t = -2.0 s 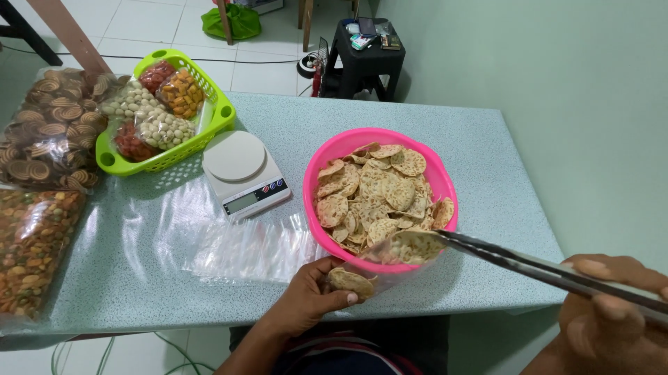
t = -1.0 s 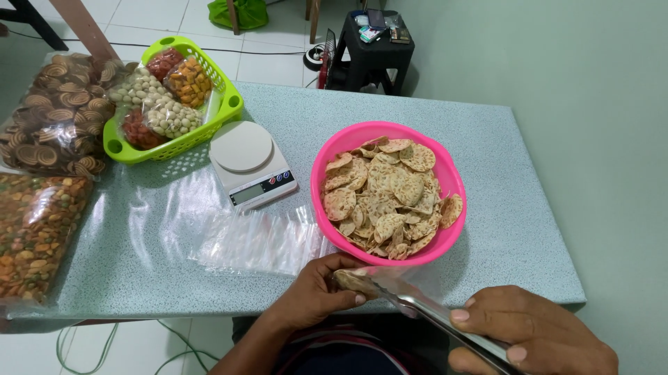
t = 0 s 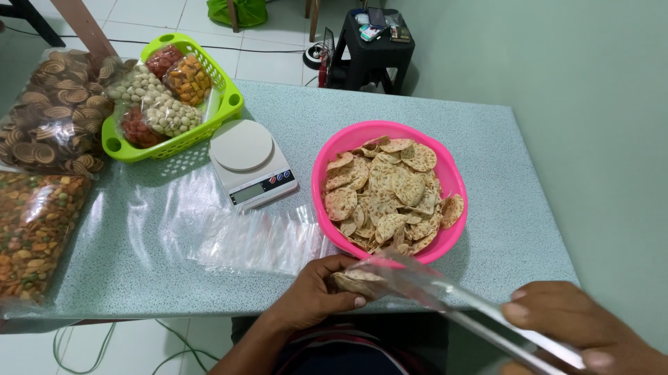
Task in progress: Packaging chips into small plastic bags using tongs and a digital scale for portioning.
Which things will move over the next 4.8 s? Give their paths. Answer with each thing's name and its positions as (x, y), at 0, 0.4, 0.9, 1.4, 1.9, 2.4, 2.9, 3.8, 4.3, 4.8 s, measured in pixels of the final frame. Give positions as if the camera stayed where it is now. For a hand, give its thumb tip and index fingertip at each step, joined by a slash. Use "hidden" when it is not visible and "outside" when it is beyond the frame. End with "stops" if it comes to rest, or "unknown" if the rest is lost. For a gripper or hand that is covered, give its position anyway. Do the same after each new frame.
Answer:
red-handled metal tongs: (501, 333) (551, 278) (556, 277) (608, 270) (569, 275) (535, 305) (548, 280) (610, 260) (524, 246) (527, 243)
round speckled chip: hidden hidden (411, 182) (441, 249) (384, 273) (364, 284) hidden hidden hidden hidden
round speckled chip: hidden hidden hidden hidden hidden hidden hidden (457, 250) (388, 281) (386, 293)
right hand: (511, 373)/(594, 350) (478, 248)/(547, 246) (496, 244)/(567, 261) outside/(625, 257) (543, 262)/(592, 256) (481, 310)/(539, 285) (489, 279)/(550, 257) (658, 266)/(654, 246) (522, 247)/(527, 227) (521, 248)/(523, 224)

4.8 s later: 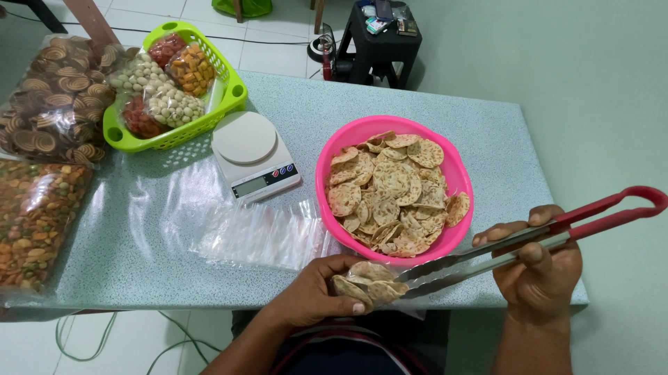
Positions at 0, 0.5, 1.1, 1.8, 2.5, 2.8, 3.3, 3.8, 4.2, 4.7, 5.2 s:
red-handled metal tongs: (532, 243) (534, 244) (461, 289) (441, 301) (586, 202) (558, 218) (562, 224) (611, 242) (585, 238) (540, 228) (526, 244)
round speckled chip: (426, 152) (426, 152) (426, 152) (426, 152) (426, 152) (426, 152) (426, 153) (441, 237) (413, 266) (381, 281) (363, 279)
left hand: (362, 310)/(375, 274) (365, 311)/(377, 274) (366, 292)/(374, 268) (374, 312)/(382, 281) (370, 299)/(376, 270) (370, 299)/(375, 269) (368, 298)/(374, 269) (369, 297)/(374, 270) (371, 297)/(377, 270) (372, 302)/(379, 272) (371, 306)/(379, 274)
right hand: (526, 247)/(529, 223) (501, 260)/(522, 230) (438, 303)/(427, 288) (434, 318)/(425, 289) (512, 201)/(575, 178) (476, 205)/(521, 184) (496, 192)/(531, 189) (624, 232)/(631, 248) (567, 227)/(576, 227) (499, 229)/(509, 225) (481, 251)/(497, 238)

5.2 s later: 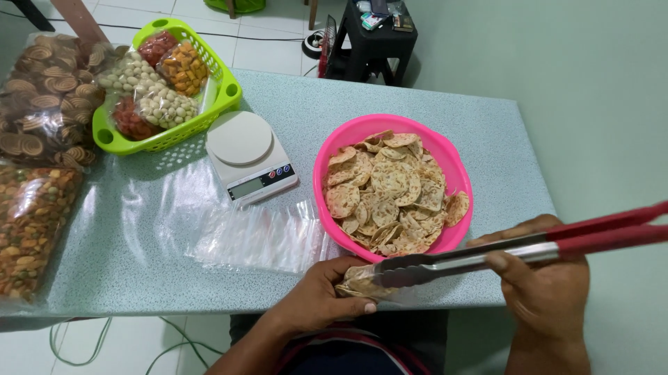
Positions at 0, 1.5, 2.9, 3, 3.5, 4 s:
red-handled metal tongs: (532, 248) (434, 246) (493, 252) (507, 266) (530, 298) (564, 286)
small clear plastic bag of chips: (369, 284) (386, 299) (399, 302) (394, 295) (404, 321) (412, 307)
left hand: (374, 308)/(382, 276) (376, 326)/(388, 284) (397, 316)/(407, 292) (398, 310)/(407, 285) (373, 280)/(408, 295) (384, 317)/(413, 292)
right hand: (487, 254)/(503, 241) (418, 276)/(409, 259) (438, 291)/(428, 271) (444, 323)/(428, 256) (444, 325)/(443, 297) (475, 307)/(479, 288)

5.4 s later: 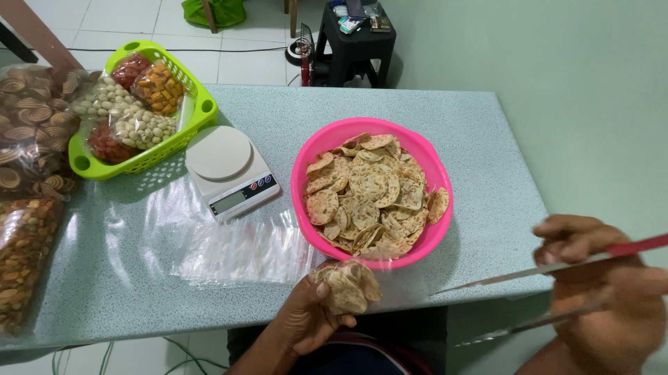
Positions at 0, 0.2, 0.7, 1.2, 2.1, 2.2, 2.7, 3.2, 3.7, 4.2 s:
red-handled metal tongs: (584, 283) (592, 269) (554, 197) (534, 167) (572, 197) (575, 222) (550, 236) (528, 227) (506, 211) (568, 289)
round speckled chip: hidden hidden hidden hidden (410, 187) (423, 227) (388, 291) (378, 310) (368, 298) hidden
right hand: (662, 272)/(568, 259) outside/(629, 248) (511, 185)/(538, 183) (462, 164)/(507, 142) (562, 194)/(585, 180) (590, 219)/(598, 198) (538, 243)/(547, 215) (505, 248)/(514, 211) (472, 235)/(483, 208) (611, 275)/(598, 234)

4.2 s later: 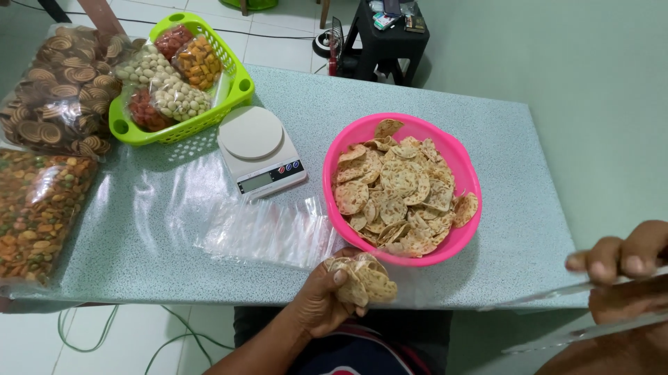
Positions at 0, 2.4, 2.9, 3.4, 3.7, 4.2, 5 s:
red-handled metal tongs: (605, 307) hidden (456, 316) (491, 290) (498, 271) stops
small clear plastic bag of chips: (365, 280) hidden (399, 339) (338, 316) (242, 159) (240, 126) (240, 126)

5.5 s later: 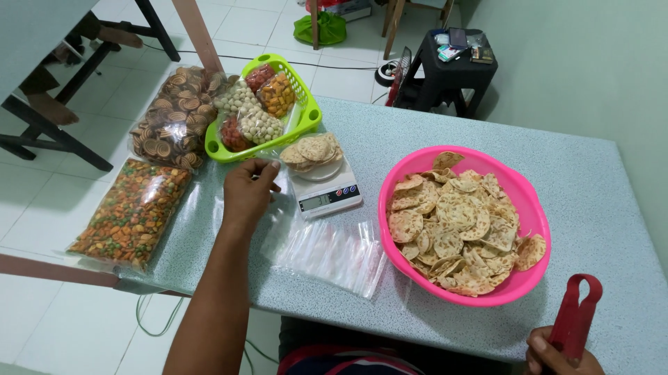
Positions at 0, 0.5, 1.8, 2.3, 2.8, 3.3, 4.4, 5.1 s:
red-handled metal tongs: (571, 327) (612, 311) (432, 203) stops
small clear plastic bag of chips: (309, 153) (320, 217) (453, 334) (484, 334) (482, 332) (477, 336) (462, 338) (574, 308)
left hand: (278, 162)/(280, 170) (290, 186)/(289, 192) (446, 327)/(444, 323) (484, 354)/(482, 323) (471, 332)/(475, 327) (456, 328)/(451, 289) (469, 351)/(453, 326) (417, 318)/(413, 304)
right hand: (532, 338)/(531, 347) (603, 325)/(592, 312) (547, 346)/(533, 313) (509, 350)/(511, 348) (508, 348)/(513, 343) (512, 347)/(519, 348) (461, 354)/(473, 329) (582, 311)/(587, 297)

